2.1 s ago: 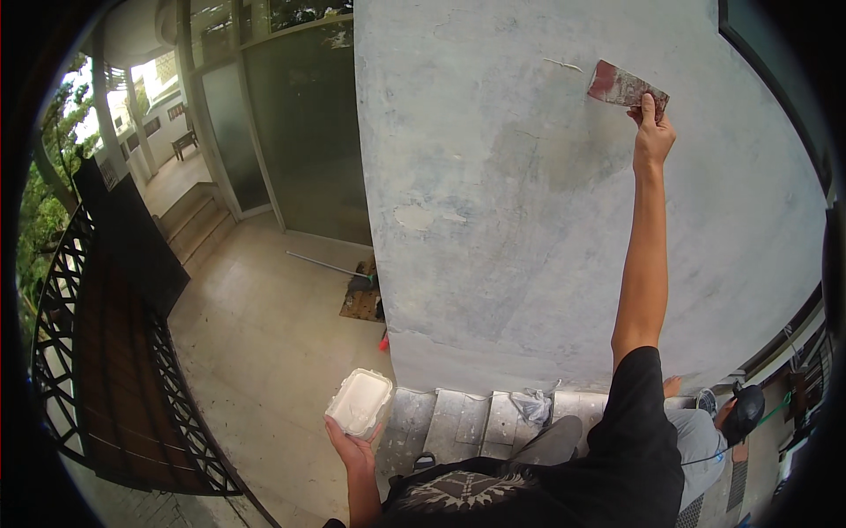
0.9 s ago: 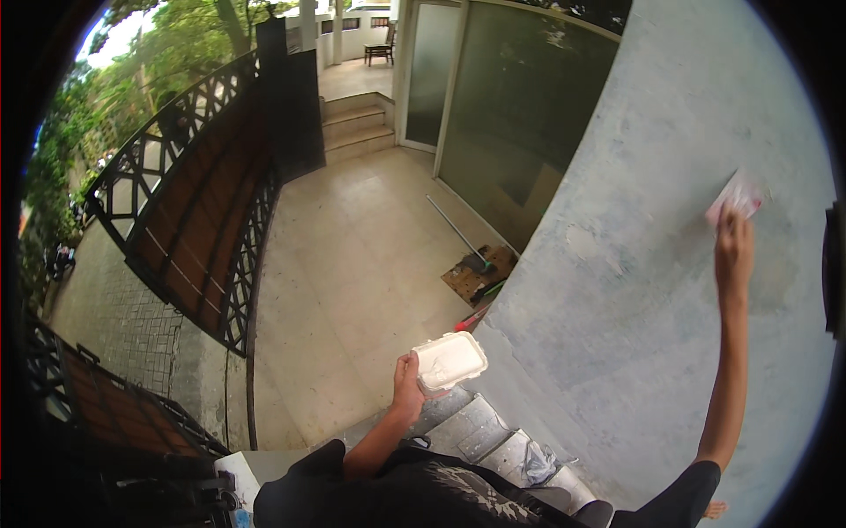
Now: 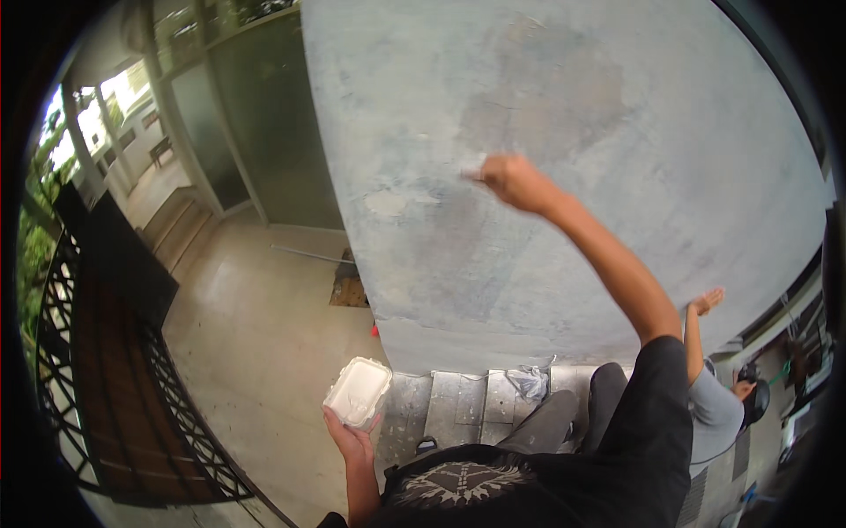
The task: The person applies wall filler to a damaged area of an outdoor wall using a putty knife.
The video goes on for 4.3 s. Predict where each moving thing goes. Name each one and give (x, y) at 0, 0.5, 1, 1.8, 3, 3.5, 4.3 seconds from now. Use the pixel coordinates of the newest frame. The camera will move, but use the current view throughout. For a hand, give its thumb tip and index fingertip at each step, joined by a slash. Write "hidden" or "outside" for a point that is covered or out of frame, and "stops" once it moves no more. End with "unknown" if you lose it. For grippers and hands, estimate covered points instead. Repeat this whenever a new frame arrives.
red putty knife: (476, 176) (519, 115) (553, 102) (483, 131) (488, 119) (486, 209) (480, 158)
right hand: (485, 177)/(483, 176) (523, 138)/(522, 132) (548, 133)/(542, 121) (493, 148)/(487, 141) (501, 140)/(490, 127) (495, 226)/(486, 213) (496, 170)/(486, 164)

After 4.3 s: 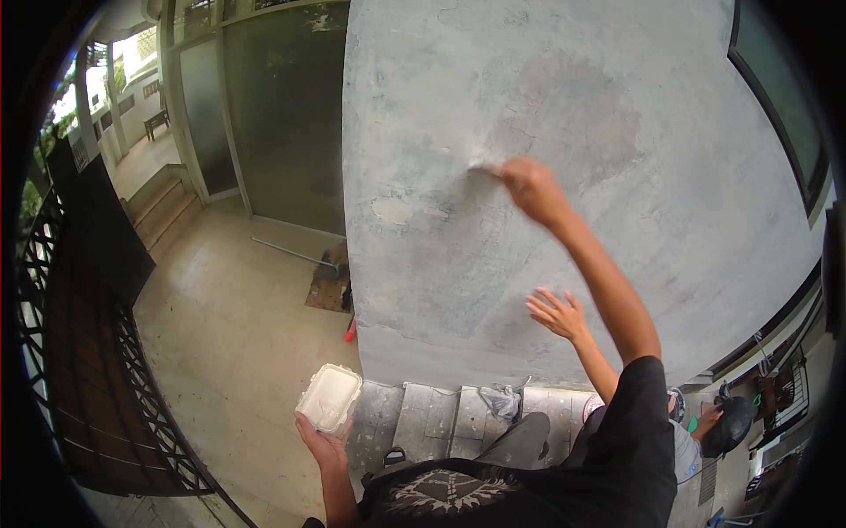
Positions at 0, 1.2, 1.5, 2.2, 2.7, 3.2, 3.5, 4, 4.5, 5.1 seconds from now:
red putty knife: (485, 166) (662, 164) (518, 235) (452, 382) (385, 398) (372, 408) (358, 417) (337, 429) (279, 439) (272, 423)
plastic tub of white filler: (329, 399) (342, 391) (341, 397) (350, 405) (344, 408) (351, 409) (352, 411) (332, 429) (290, 445) (271, 433)
left hand: (292, 417)/(306, 402) (299, 402)/(318, 387) (297, 403)/(319, 389) (308, 405)/(321, 394) (310, 410)/(314, 399) (312, 406)/(319, 396) (316, 406)/(322, 395) (290, 427)/(305, 417) (253, 448)/(269, 438) (234, 434)/(251, 421)
right hand: (499, 180)/(491, 174) (648, 194)/(654, 179) (518, 266)/(515, 251) (476, 392)/(470, 392) (407, 405)/(406, 403) (394, 417)/(389, 408) unknown

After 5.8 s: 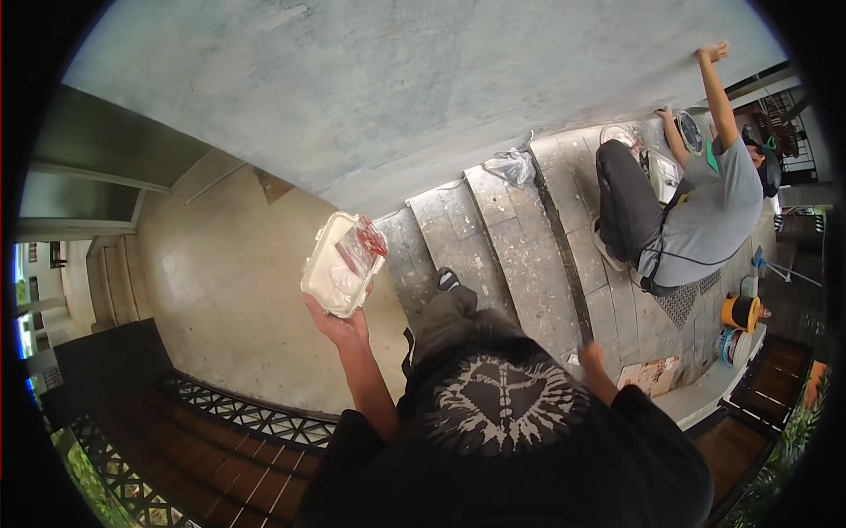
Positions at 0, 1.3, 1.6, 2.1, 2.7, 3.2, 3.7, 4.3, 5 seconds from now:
red putty knife: (362, 246) (329, 313) (298, 309) (295, 311) (298, 308) (300, 310) (317, 310) (321, 297) (263, 282)
plastic tub of white filler: (341, 264) (315, 308) (287, 309) (285, 310) (287, 307) (288, 308) (302, 307) (301, 298) (248, 291)
left hand: (298, 299)/(311, 267) (288, 308)/(305, 296) (264, 312)/(277, 298) (260, 309)/(275, 297) (262, 306)/(278, 294) (263, 306)/(279, 294) (276, 305)/(292, 294) (275, 295)/(291, 285) (224, 299)/(237, 283)
right hand: (578, 349)/(584, 349) (349, 260)/(355, 272) (325, 206)/(329, 219) (343, 200)/(343, 211) (337, 200)/(332, 212) (345, 199)/(342, 211) (344, 271)/(344, 269) (330, 309)/(333, 308) (307, 282)/(302, 281)

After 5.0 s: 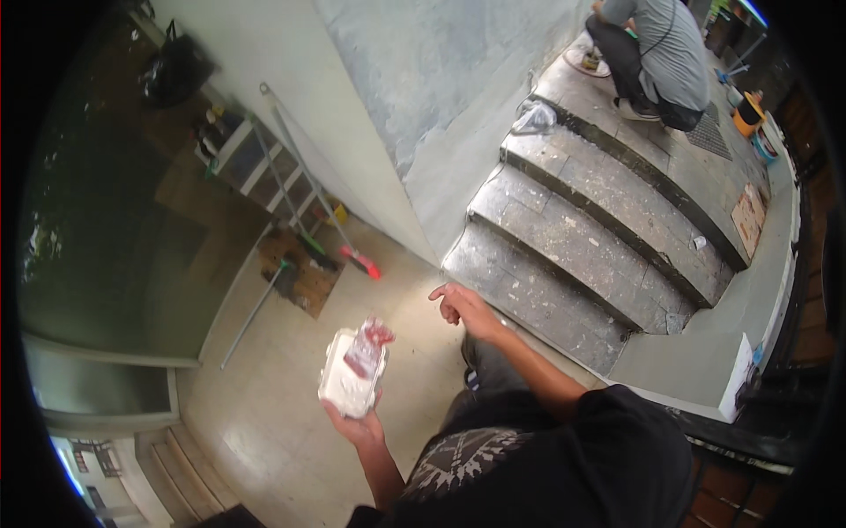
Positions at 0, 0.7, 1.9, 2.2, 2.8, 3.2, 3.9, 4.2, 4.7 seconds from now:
red putty knife: (369, 347) (459, 219) (491, 211) (471, 212) (482, 204) (492, 209) (468, 208) stops
plastic tub of white filler: (352, 374) (435, 244) (457, 222) (454, 224) (437, 220) (439, 222) stops
left hand: (318, 402)/(327, 375) (399, 248)/(403, 238) (421, 223)/(428, 216) (423, 224)/(424, 216) (405, 222)/(414, 215) (405, 225)/(414, 218) (417, 227)/(417, 221) stops
right hand: (445, 287)/(433, 300) (468, 213)/(480, 226) (514, 214)/(515, 222) (486, 219)/(491, 224) (514, 201)/(510, 223) (524, 211)/(517, 229) (494, 216)/(485, 236) (491, 217)/(484, 236) (487, 219)/(479, 237)

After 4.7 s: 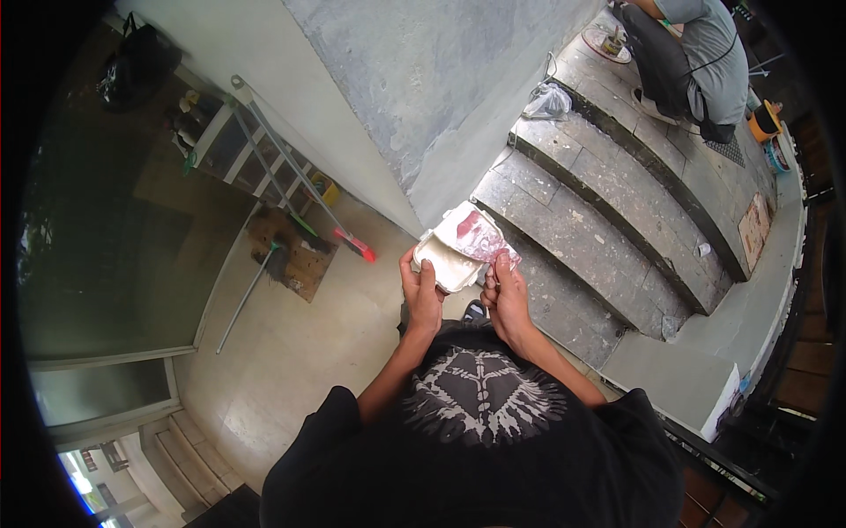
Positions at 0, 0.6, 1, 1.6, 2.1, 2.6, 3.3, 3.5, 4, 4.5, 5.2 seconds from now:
red putty knife: (476, 236) (490, 246) (488, 261) (507, 256) (529, 231) (510, 232) (511, 263) (514, 253) (512, 257) (514, 213) (443, 175)
plastic tub of white filler: (453, 253) (438, 244) (438, 245) (438, 245) (458, 247) (453, 245) (452, 244) (449, 243) (448, 241) (421, 250) (347, 281)
left hand: (422, 260)/(417, 247) (404, 258)/(406, 246) (403, 260)/(401, 249) (401, 262)/(402, 252) (426, 252)/(423, 239) (421, 248)/(427, 239) (413, 254)/(419, 245) (413, 253)/(418, 244) (408, 255)/(414, 244) (372, 268)/(391, 246) (301, 310)/(320, 281)
right hand: (503, 255)/(493, 273) (520, 260)/(511, 285) (511, 269)/(508, 293) (537, 261)/(535, 289) (546, 232)/(554, 250) (543, 240)/(540, 268) (537, 266)/(532, 292) (544, 259)/(543, 287) (542, 260)/(539, 288) (552, 228)/(539, 250) (468, 179)/(458, 204)

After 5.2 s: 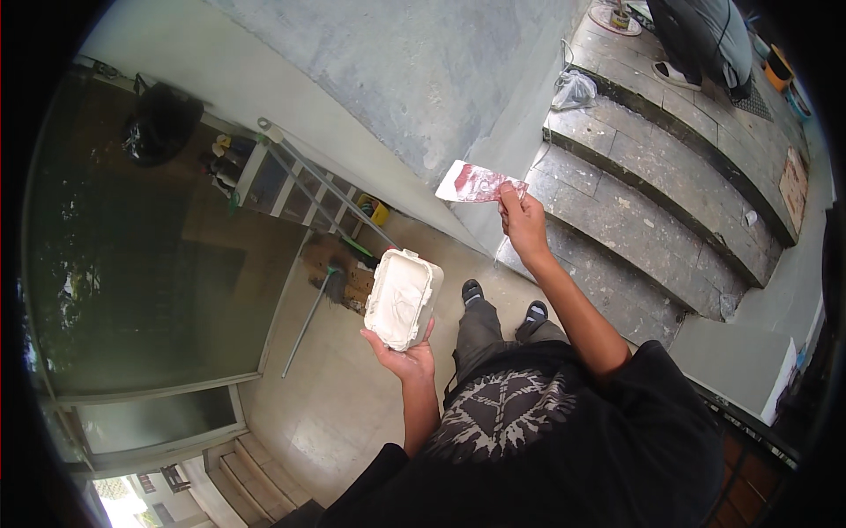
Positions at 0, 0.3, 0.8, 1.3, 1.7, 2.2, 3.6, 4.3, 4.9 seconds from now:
red putty knife: (480, 185) (486, 190) (482, 191) (473, 185) (461, 176) (455, 173) (464, 183) (455, 169) (485, 192)
plastic tub of white filler: (402, 300) (404, 299) (401, 303) (392, 299) (391, 294) (385, 295) (377, 303) (375, 307) (373, 309)
left hand: (359, 333)/(375, 302) (363, 333)/(379, 302) (361, 336)/(375, 307) (354, 333)/(368, 305) (351, 328)/(365, 300) (348, 331)/(361, 303) (342, 338)/(355, 311) (341, 343)/(353, 315) (338, 344)/(349, 317)
right hand: (505, 186)/(499, 212) (508, 192)/(503, 215) (500, 192)/(496, 212) (493, 180)/(488, 199) (473, 162)/(468, 184) (463, 153)/(460, 177) (484, 172)/(481, 189) (467, 150)/(469, 172) (504, 185)/(501, 201)

